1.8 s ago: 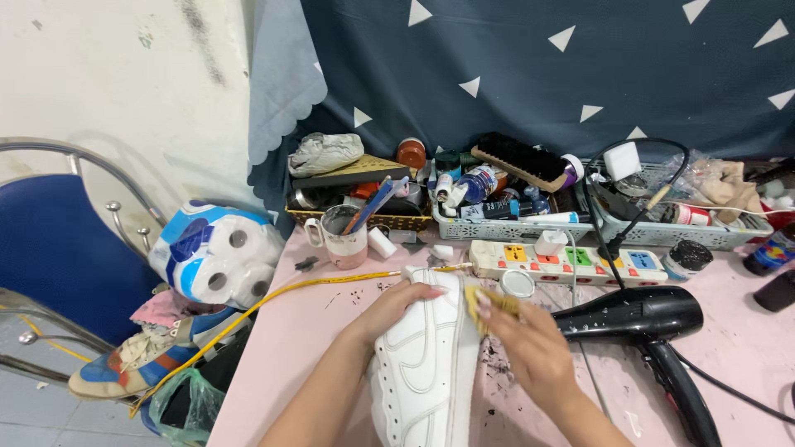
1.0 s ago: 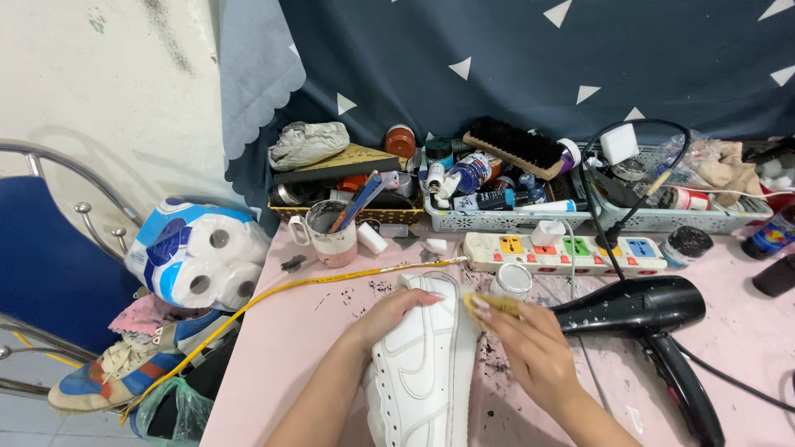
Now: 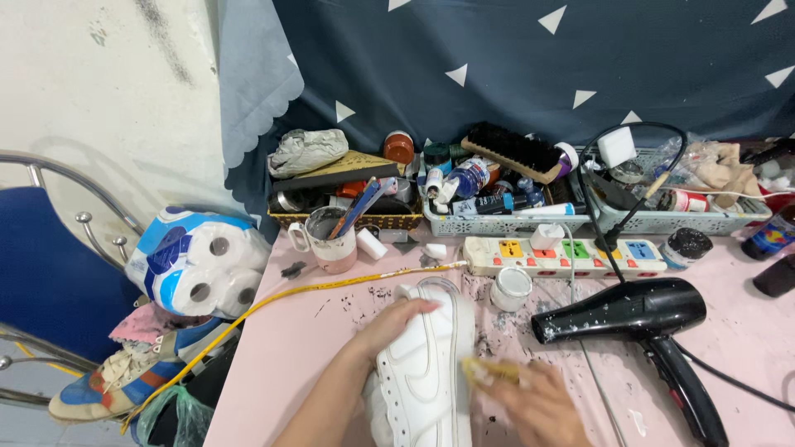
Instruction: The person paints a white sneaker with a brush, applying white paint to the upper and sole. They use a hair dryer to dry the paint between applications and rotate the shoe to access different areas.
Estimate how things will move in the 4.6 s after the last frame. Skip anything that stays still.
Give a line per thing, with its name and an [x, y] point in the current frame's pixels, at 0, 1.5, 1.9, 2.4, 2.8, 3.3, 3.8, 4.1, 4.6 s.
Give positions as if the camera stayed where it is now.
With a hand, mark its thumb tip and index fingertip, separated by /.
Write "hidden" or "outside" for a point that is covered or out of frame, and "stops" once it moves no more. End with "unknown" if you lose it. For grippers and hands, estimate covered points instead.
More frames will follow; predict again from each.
white sneaker: [425, 375] [426, 386] [425, 392] [424, 390] [427, 389] [430, 388] [430, 384] [433, 379] [429, 358]
yellow sponge piece: [487, 371] [470, 372] [491, 425] [464, 350] [496, 347] [472, 379] [470, 313] [493, 396] [476, 297]
left hand: [432, 305]/[446, 313] [427, 304]/[439, 313] [429, 307]/[441, 317] [424, 305]/[438, 317] [427, 305]/[441, 315] [427, 302]/[441, 315] [426, 299]/[444, 312] [417, 288]/[437, 300] [381, 348]/[394, 322]
right hand: [506, 387]/[491, 370] [487, 400]/[474, 382] [510, 444]/[504, 436] [483, 381]/[461, 357] [516, 378]/[496, 353] [486, 410]/[467, 386] [477, 340]/[457, 322] [506, 432]/[488, 408] [483, 337]/[472, 309]

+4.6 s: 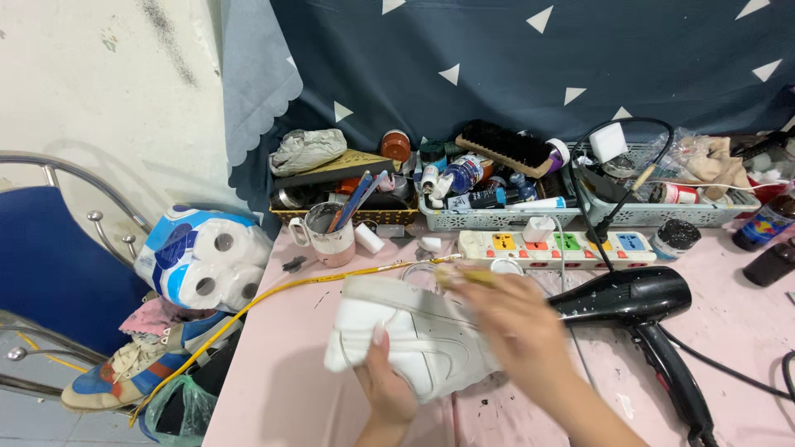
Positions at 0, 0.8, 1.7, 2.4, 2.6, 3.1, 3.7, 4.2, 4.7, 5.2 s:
white sneaker: [422, 338] [421, 346] [408, 342] [400, 346] [386, 345] [388, 360] [421, 363] [425, 367] [428, 376] [422, 384]
yellow sponge piece: [462, 276] [459, 287] [468, 303] [481, 308] [520, 303] [421, 245] [432, 250] stops
black hair dryer: [631, 302] [631, 302] [631, 302] [631, 302] [631, 302] [631, 302] [631, 302] [626, 299] [593, 270] [596, 313]
left hand: [376, 329]/[389, 306] [368, 349]/[383, 316] [353, 350]/[368, 317] [331, 354]/[344, 322] [315, 348]/[351, 311] [310, 322]/[347, 304] [390, 296]/[422, 303] [433, 292]/[447, 304] [436, 316]/[421, 306] [437, 333]/[406, 284]
right hand: [470, 313]/[459, 286] [482, 318]/[460, 297] [494, 332]/[467, 309] [503, 337]/[482, 316] [543, 326]/[527, 304] [442, 264]/[437, 227] [577, 327]/[591, 301] [647, 359]/[660, 357] [629, 342]/[636, 298] [642, 379]/[641, 336]

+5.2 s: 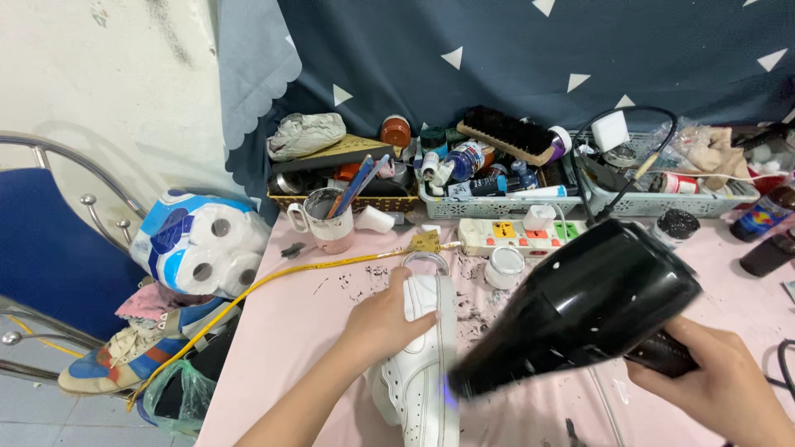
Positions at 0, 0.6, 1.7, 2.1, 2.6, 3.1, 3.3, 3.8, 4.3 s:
white sneaker: [420, 370] [418, 360] [419, 358] [405, 347] [376, 350] [367, 320] [401, 311] [434, 337] [429, 341]
black hair dryer: [594, 304] [606, 249] [656, 301] [698, 273] [640, 269] [663, 269] [703, 269] [689, 276] [668, 280]
left hand: [435, 320]/[405, 272] [421, 295]/[395, 267] [419, 303]/[426, 307] [429, 325]/[409, 313] [449, 370]/[425, 356] [457, 326]/[433, 309] [465, 368]/[459, 326] [510, 410]/[493, 354] [457, 358]/[459, 345]
right hand: [637, 370]/[637, 328] [626, 316]/[644, 277] [666, 372]/[675, 343] [692, 342]/[705, 321] [656, 342]/[672, 313] [661, 350]/[673, 322] [681, 343]/[703, 321] [700, 350]/[721, 314] [685, 344]/[697, 303]

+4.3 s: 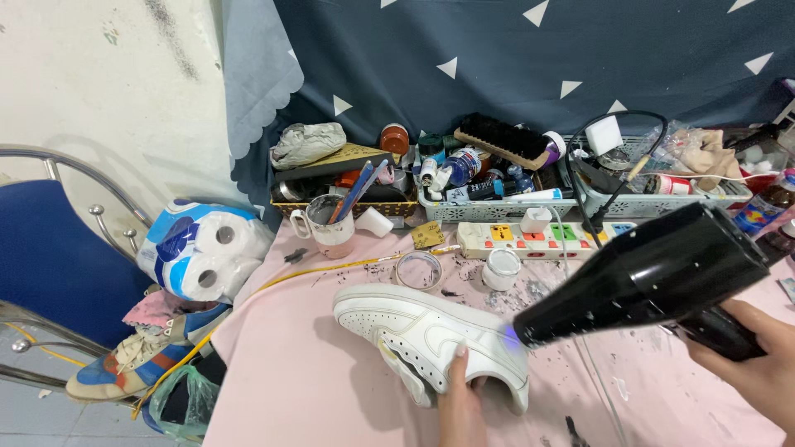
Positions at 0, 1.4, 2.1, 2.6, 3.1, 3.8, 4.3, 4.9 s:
white sneaker: [432, 338] [432, 339] [418, 331] [450, 313] [460, 322] [435, 337] [445, 314] [454, 315]
black hair dryer: [661, 276] [592, 241] [643, 280] [636, 284] stops
left hand: [459, 354]/[462, 343] [457, 353]/[470, 335] [440, 352]/[450, 330] [447, 357]/[458, 336] [429, 368]/[447, 346] [397, 346]/[417, 327] [417, 313]/[417, 297] [434, 305]/[437, 292]
right hand: [679, 337]/[689, 297] [635, 307]/[649, 260] [648, 337]/[660, 328] [499, 384]/[503, 327] [499, 322]/[533, 268] [535, 294]/[525, 271] [537, 311]/[537, 274] [478, 328]/[487, 291]

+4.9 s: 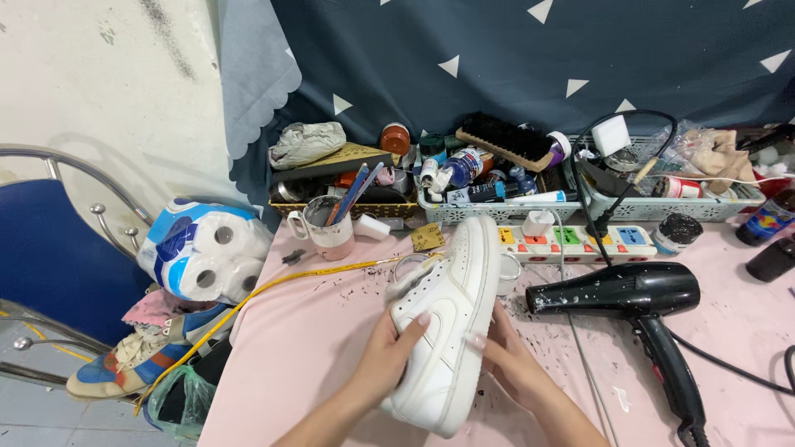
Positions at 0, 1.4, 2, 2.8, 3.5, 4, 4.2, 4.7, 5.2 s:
white sneaker: [447, 325] [504, 339] [459, 303] [435, 292] [478, 297] [483, 297] [479, 304] [490, 328] [435, 320]
left hand: [426, 316]/[429, 302] [402, 280]/[444, 271] [357, 315]/[382, 286] [354, 323]/[370, 294] [367, 325]/[361, 296] [355, 331]/[375, 313] [356, 342]/[386, 320] [435, 348]/[478, 344] [484, 372]/[423, 333]
right hand: [471, 339]/[482, 298] [557, 304]/[493, 295] [588, 312]/[520, 285] [505, 334]/[534, 287] [557, 315]/[562, 282] [572, 307]/[554, 274] [579, 306]/[551, 282] [557, 290]/[521, 279] [633, 340]/[681, 326]

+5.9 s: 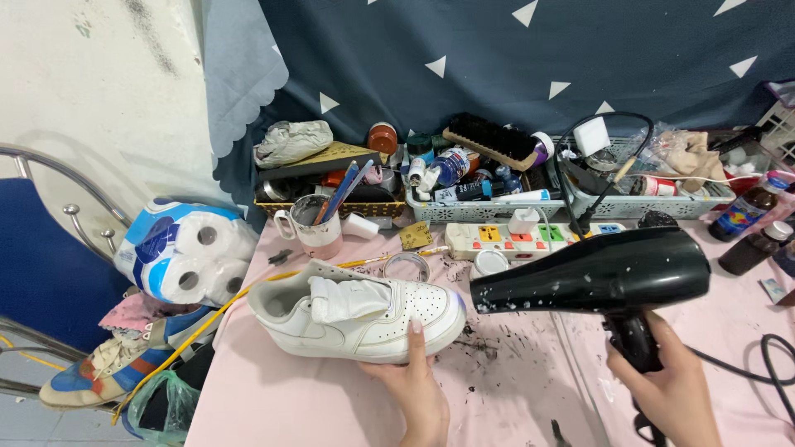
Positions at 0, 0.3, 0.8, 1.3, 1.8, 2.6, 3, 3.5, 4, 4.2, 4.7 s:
white sneaker: [360, 317] [355, 315] [369, 313] [419, 311] [383, 336] [311, 334] [330, 335] [355, 333] [349, 324] [347, 323] [355, 316]
yellow sponge piece: [415, 235] [415, 235] [415, 235] [415, 235] [415, 235] [402, 231] [432, 260] [450, 306] [453, 317] [474, 310] [478, 291]
black hair dryer: [619, 276] [637, 299] [604, 283] [596, 288] stops
left hand: [415, 328]/[361, 333] [411, 328]/[361, 332] [417, 340]/[361, 325] [459, 360]/[408, 320] [372, 364]/[371, 336] [310, 354]/[310, 328] [320, 354]/[321, 325] [338, 356]/[341, 324] [331, 347]/[336, 315] [328, 346]/[334, 313] [342, 335]/[346, 305]
right hand: [612, 356]/[633, 317] [622, 366]/[643, 327] [609, 334]/[629, 311] [485, 378]/[494, 302] [480, 389]/[481, 313] [416, 236]/[411, 232] [456, 284]/[442, 259] [488, 333]/[468, 311] [478, 340]/[460, 320] [498, 331]/[490, 308] [496, 319]/[489, 299]

